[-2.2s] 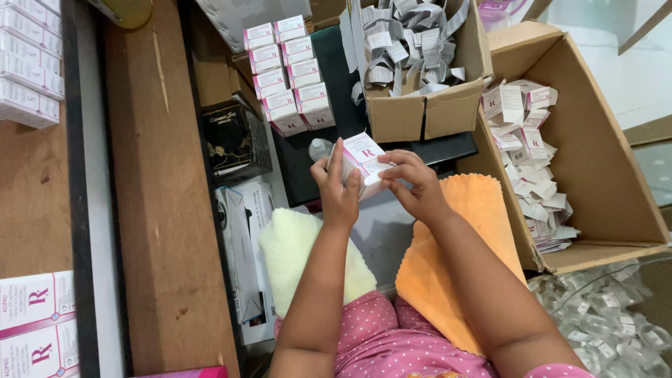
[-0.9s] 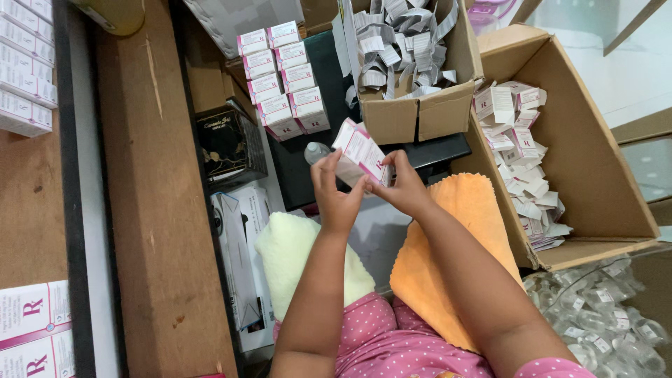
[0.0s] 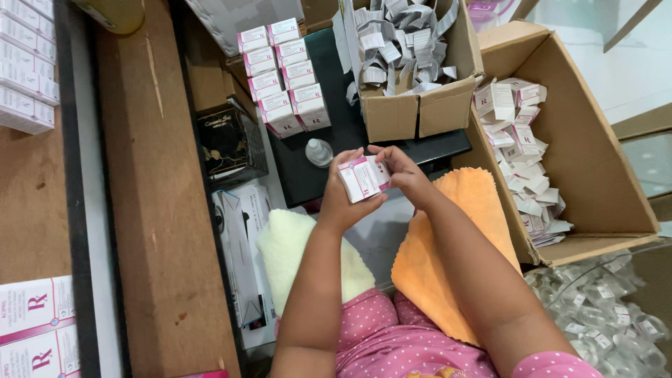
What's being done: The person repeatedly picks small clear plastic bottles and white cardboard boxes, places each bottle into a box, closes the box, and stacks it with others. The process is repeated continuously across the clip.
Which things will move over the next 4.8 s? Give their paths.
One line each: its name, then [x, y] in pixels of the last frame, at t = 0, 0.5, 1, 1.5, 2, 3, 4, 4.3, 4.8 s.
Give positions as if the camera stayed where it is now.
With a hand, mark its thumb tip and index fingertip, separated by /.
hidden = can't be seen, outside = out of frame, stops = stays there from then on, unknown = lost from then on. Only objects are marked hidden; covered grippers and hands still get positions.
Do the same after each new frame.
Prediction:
white and pink Rx carton: [362, 178] [364, 161] [358, 160] [365, 155] [362, 146] [362, 109] [362, 135] stops
small clear plastic bottle: [318, 153] [318, 153] [318, 153] [318, 153] [318, 153] [318, 153] [329, 150] [314, 159] [367, 210]
folded paper leaflet: hidden hidden hidden hidden hidden hidden outside [460, 144] [374, 184]
left hand: [385, 199]/[355, 150] [385, 175]/[344, 142] [378, 166]/[337, 151] [390, 169]/[341, 146] [376, 165]/[337, 140] [337, 158]/[294, 143] [348, 156]/[316, 141] [315, 172]/[302, 154] [352, 220]/[361, 199]
right hand: [391, 183]/[378, 161] [381, 156]/[375, 153] [377, 145]/[390, 138] [386, 137]/[383, 145] [360, 170]/[379, 130] [358, 139]/[367, 111] [478, 3]/outside [483, 127]/[472, 120] [380, 188]/[382, 178]

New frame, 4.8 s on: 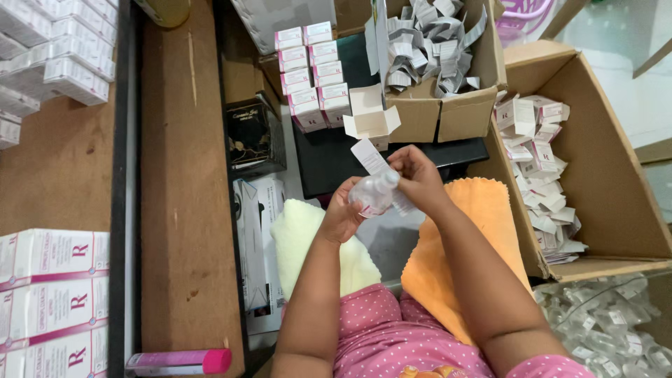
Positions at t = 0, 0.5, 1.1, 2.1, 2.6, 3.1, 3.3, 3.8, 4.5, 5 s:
white and pink Rx carton: [371, 124] [371, 124] [371, 124] [371, 124] [371, 124] [364, 147] [363, 151] [370, 153] stops
small clear plastic bottle: [373, 193] [378, 189] [363, 175] [383, 168] [405, 150] [382, 151] [373, 149] [370, 151] [375, 151] [378, 157]
folded paper leaflet: [380, 171] [375, 176] [348, 179] [378, 175] [397, 159] [378, 160] hidden hidden hidden hidden
left hand: [358, 201]/[368, 185] [358, 192]/[364, 163] [348, 187]/[347, 174] [396, 189]/[376, 173] [350, 147]/[333, 149] [356, 167]/[357, 170] [362, 173]/[362, 166] [360, 170]/[359, 161] stops
right hand: [386, 174]/[388, 165] [393, 177]/[384, 172] [379, 186]/[379, 167] [382, 176]/[391, 157] [409, 159]/[417, 141] [374, 166]/[396, 139] [368, 166]/[386, 141] [368, 167]/[386, 140] [370, 170]/[387, 138] [371, 178]/[388, 139]

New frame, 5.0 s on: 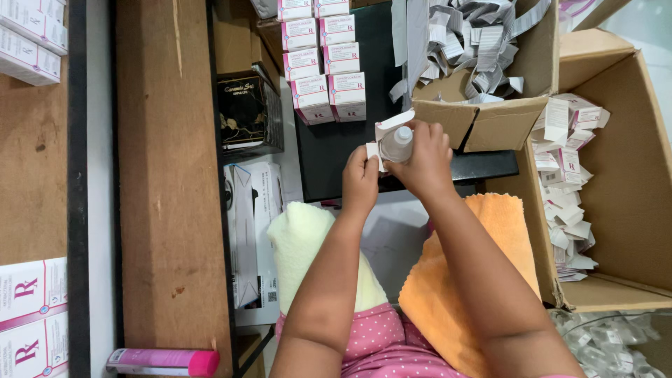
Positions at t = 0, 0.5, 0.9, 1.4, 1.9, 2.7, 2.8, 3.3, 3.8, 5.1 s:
white and pink Rx carton: [388, 142] [386, 143] [387, 142] [384, 145] [387, 143] [380, 149] [380, 150] [378, 147] [368, 147] [311, 120]
left hand: [374, 156]/[376, 152] [370, 153]/[376, 153] [376, 158]/[356, 144] [364, 154]/[340, 141] [390, 167]/[382, 150] [377, 162]/[360, 143] [378, 163]/[356, 141] [371, 161]/[366, 151] [384, 165]/[374, 150] [340, 126]/[306, 111]
right hand: [387, 166]/[410, 126] [386, 163]/[400, 137] [391, 157]/[392, 139] [385, 166]/[379, 156] [405, 142]/[411, 127] [391, 149]/[398, 141] [388, 154]/[392, 148] [382, 161]/[380, 152] [385, 158]/[388, 141] [354, 184]/[356, 170]

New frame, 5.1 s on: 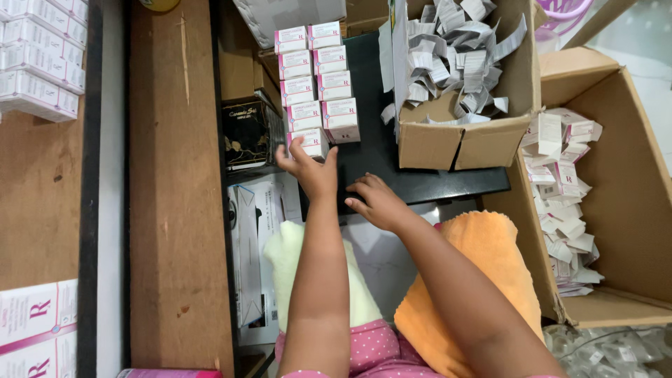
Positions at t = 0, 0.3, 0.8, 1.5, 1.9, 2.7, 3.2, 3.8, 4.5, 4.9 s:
small clear plastic bottle: hidden hidden hidden hidden hidden outside [614, 299] [565, 263] stops
left hand: [331, 149]/[298, 138] [357, 156]/[323, 143] [565, 266]/[570, 249] [549, 332]/[546, 320] [566, 357]/[564, 344] [569, 349]/[566, 330] [633, 319]/[635, 279] [590, 281]/[569, 246] [594, 282]/[569, 249] [590, 284]/[567, 250]
right hand: [348, 204]/[350, 189] [363, 183]/[362, 168] [538, 270]/[542, 258] [566, 376]/[572, 375] [547, 372]/[553, 362] [591, 376]/outside [640, 314]/[633, 300] [504, 257]/[509, 252] [518, 266]/[525, 263] [510, 262]/[526, 257]

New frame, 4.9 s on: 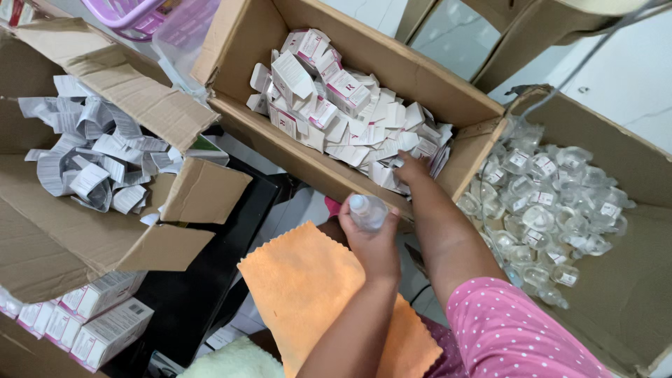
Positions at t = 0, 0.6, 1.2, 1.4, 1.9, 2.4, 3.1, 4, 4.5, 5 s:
small clear plastic bottle: [368, 212] [371, 205] [363, 274] outside outside outside outside stops
white and pink Rx carton: hidden [436, 131] [431, 113] [380, 74] outside [108, 376] outside outside outside outside
left hand: [395, 211]/[356, 196] [401, 210]/[363, 195] [406, 226]/[359, 206] [377, 247]/[314, 233] outside [171, 345]/[143, 377] outside/[117, 363] outside outside outside
right hand: [391, 171]/[399, 149] [411, 147]/[419, 131] [426, 128]/[439, 111] [391, 100]/[397, 64] outside/[97, 363] [139, 349]/[143, 354] [142, 367]/[145, 356] outside/[113, 339] outside/[124, 373] [144, 370]/[131, 353]

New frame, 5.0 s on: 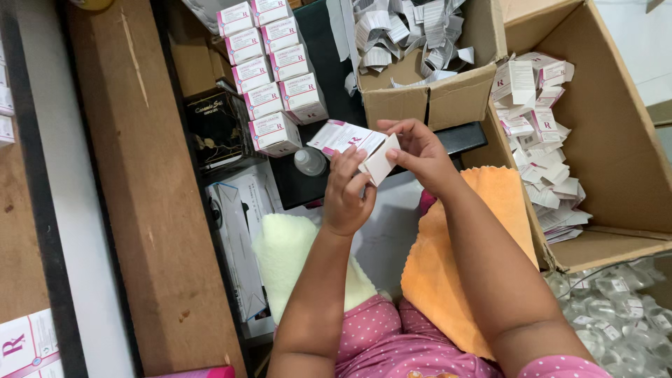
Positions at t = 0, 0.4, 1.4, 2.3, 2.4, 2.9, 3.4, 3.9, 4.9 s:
white and pink Rx carton: [357, 148] [351, 145] [372, 154] [365, 163] [367, 165] [373, 167] [390, 169] [385, 160] [357, 133]
left hand: [370, 179]/[367, 174] [363, 173]/[366, 166] [380, 186]/[377, 188] [353, 168]/[330, 144] [342, 159]/[340, 145] [338, 159]/[356, 155] [362, 166]/[356, 157] [387, 184]/[378, 143] [385, 163]/[333, 139]
right hand: [392, 153]/[393, 136] [394, 154]/[400, 155] [417, 139]/[375, 132] [402, 155]/[377, 134] [399, 175]/[374, 141] [383, 182]/[383, 138] [394, 148]/[397, 144] [391, 140]/[396, 125] [382, 154]/[371, 126]

